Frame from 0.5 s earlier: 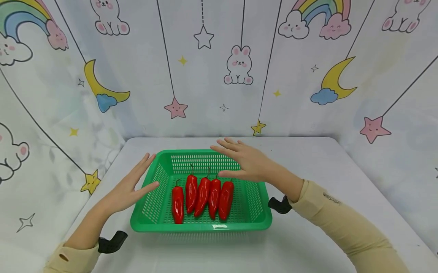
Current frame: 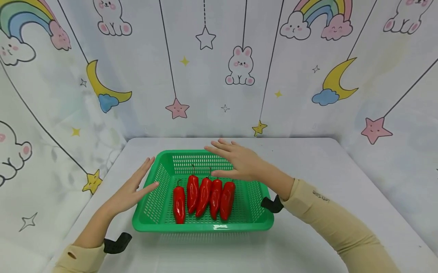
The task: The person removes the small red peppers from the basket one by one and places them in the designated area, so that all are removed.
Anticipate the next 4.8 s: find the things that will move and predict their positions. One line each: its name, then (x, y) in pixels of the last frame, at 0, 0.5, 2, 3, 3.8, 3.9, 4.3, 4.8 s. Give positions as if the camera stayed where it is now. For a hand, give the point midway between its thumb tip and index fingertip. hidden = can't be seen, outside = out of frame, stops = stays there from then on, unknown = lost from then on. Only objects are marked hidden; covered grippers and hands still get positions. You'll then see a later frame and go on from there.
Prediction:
right hand: (210, 161) (203, 162) (184, 170) (173, 191) (171, 204) (171, 205) stops

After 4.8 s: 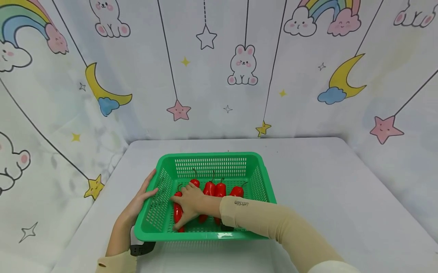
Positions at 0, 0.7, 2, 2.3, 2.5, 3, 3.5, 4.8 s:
small red pepper: (178, 211) (177, 210) (198, 185) (211, 177) (221, 172) (247, 170) (264, 170) (289, 180)
right hand: (172, 214) (171, 213) (191, 188) (204, 179) (213, 174) (241, 168) (257, 168) (284, 178)

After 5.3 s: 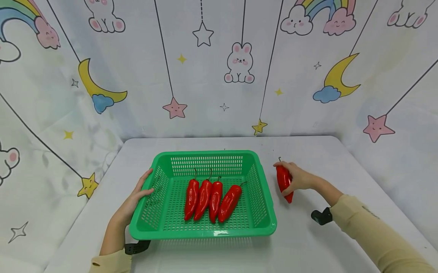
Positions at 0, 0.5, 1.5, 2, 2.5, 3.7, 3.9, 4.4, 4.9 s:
small red pepper: (284, 183) (282, 185) (281, 185) (280, 191) stops
right hand: (280, 180) (279, 184) (279, 184) (283, 183) (287, 180) (281, 164) (277, 163) (267, 162) (252, 163)

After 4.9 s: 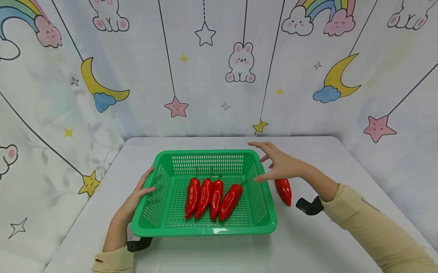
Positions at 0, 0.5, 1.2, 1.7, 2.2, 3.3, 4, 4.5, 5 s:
right hand: (253, 162) (235, 162) (214, 164) (200, 166) (189, 172) (181, 186) (181, 195) stops

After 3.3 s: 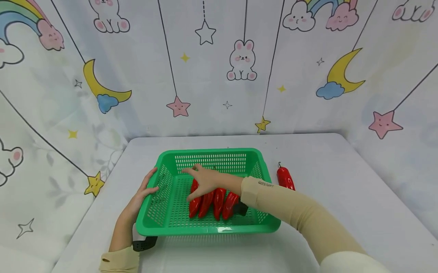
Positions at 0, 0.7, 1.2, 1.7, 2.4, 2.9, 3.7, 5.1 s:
small red pepper: (195, 197) (195, 197) (191, 197) (190, 196) (187, 191) (189, 185) (201, 178) (227, 168)
right hand: (185, 186) (184, 194) (185, 196) (186, 196) (183, 194) (184, 186) (195, 175) (221, 165)

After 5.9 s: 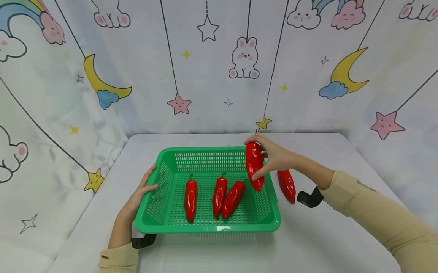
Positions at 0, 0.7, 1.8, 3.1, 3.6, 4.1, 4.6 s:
small red pepper: (255, 165) (276, 169) (297, 169) (302, 177) (300, 182) stops
right hand: (249, 159) (272, 164) (294, 164) (298, 173) (296, 179) stops

